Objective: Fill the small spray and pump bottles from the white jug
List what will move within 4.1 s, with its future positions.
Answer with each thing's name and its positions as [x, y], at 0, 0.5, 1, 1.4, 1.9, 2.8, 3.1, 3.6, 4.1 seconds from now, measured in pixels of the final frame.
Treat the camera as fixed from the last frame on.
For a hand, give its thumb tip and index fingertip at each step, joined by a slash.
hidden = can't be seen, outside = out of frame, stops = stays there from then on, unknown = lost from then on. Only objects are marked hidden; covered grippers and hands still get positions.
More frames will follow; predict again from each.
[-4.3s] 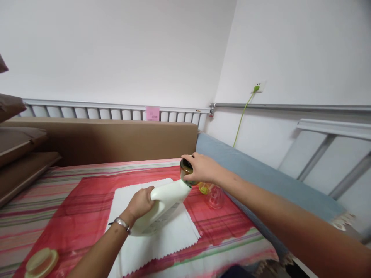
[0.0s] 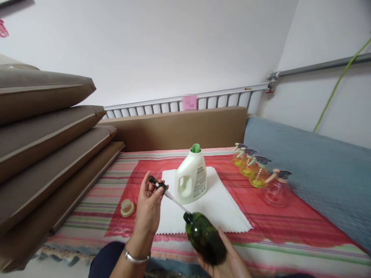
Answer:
dark green bottle: [206, 238] [207, 237] [200, 228] [196, 222] [196, 223] [198, 226] [198, 227] [197, 230] [197, 232]
black pump head with tube: [159, 185] [163, 187] [171, 191] [173, 194] [176, 195] [181, 197] [180, 199] [176, 202] [176, 203]
left hand: [162, 187]/[150, 172] [165, 189]/[154, 173] [175, 195]/[162, 177] [176, 197]/[164, 179] [178, 198]/[167, 181] [184, 205]/[181, 192] [182, 206]/[182, 192] [185, 212]/[183, 197] [184, 211]/[184, 200]
right hand: [214, 228]/[200, 230] [216, 227]/[200, 232] [212, 219]/[195, 220] [208, 213]/[192, 211] [209, 214]/[193, 212] [212, 217]/[195, 216] [212, 220]/[195, 219] [210, 222]/[193, 222] [208, 223]/[190, 226]

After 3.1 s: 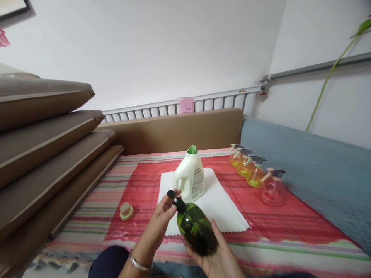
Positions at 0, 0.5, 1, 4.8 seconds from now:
dark green bottle: [197, 229] [196, 232] [197, 234] [140, 167]
black pump head with tube: [176, 199] [173, 202] [172, 203] [137, 157]
left hand: [178, 206]/[179, 192] [181, 211]/[180, 198] [181, 211]/[181, 201] [162, 197]/[160, 188]
right hand: [208, 220]/[192, 219] [207, 221]/[190, 222] [205, 223]/[188, 227] unknown

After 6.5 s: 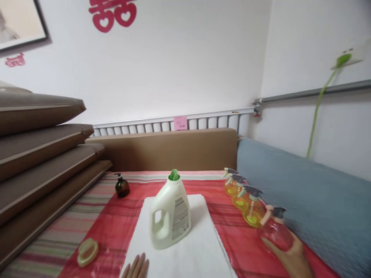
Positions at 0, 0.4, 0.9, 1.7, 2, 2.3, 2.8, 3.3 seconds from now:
grey and pink trigger spray head: hidden hidden outside outside outside outside outside [103, 267]

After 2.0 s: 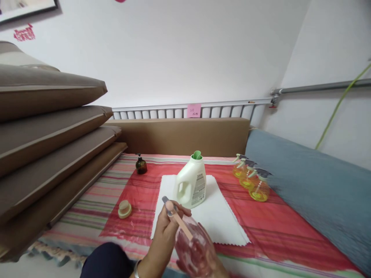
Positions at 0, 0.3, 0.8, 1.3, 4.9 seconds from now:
white detergent jug: [191, 183] [191, 183] [191, 183] [191, 183] [177, 199]
clear pink spray bottle: [193, 249] [199, 249] [199, 253] [194, 249] [270, 226]
grey and pink trigger spray head: [170, 207] [171, 210] [176, 214] [173, 204] [164, 176]
left hand: [180, 210]/[185, 213] [184, 215]/[186, 216] [186, 221]/[188, 211] [181, 215]/[180, 203] [174, 182]/[169, 169]
right hand: [210, 246]/[188, 230] [211, 242]/[190, 236] [215, 243]/[194, 241] [207, 242]/[193, 239] [293, 223]/[277, 219]

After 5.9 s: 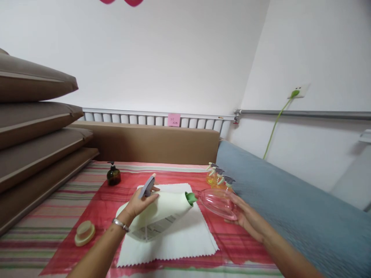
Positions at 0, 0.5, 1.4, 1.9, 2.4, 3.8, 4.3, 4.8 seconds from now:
white detergent jug: [158, 214] [157, 214] [156, 215] [155, 216] [152, 215] [148, 193] [154, 195] [154, 194]
clear pink spray bottle: [219, 203] [219, 199] [210, 189] [192, 188] [194, 184] hidden hidden [189, 256]
grey and pink trigger spray head: [148, 187] [149, 187] [150, 188] [149, 188] [145, 189] [116, 185] [128, 192] [103, 197]
left hand: [157, 194]/[158, 190] [158, 195]/[157, 182] [158, 196]/[157, 181] [157, 197]/[158, 190] [154, 197]/[153, 181] [130, 183]/[133, 180] [140, 189]/[137, 184] [118, 191]/[124, 186]
right hand: [229, 196]/[223, 191] [225, 189]/[222, 187] [206, 184]/[210, 172] [191, 199]/[186, 173] [194, 187]/[193, 169] unknown

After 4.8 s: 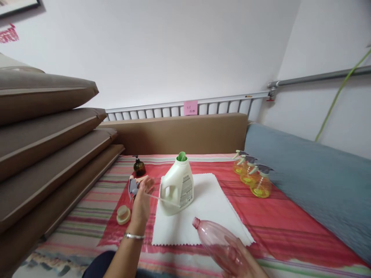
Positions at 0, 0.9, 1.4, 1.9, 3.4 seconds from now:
clear pink spray bottle: [221, 245] [197, 236] [196, 243] [189, 250] [183, 254]
grey and pink trigger spray head: [133, 187] [155, 202] [156, 204] [154, 204] [150, 202]
left hand: [145, 182]/[149, 177] [165, 202]/[175, 196] [168, 207]/[178, 201] [167, 207]/[171, 222] [160, 201]/[165, 214]
right hand: [233, 242]/[223, 232] [214, 227]/[206, 218] [212, 230]/[204, 224] [202, 261]/[195, 230] [199, 243]/[179, 241]

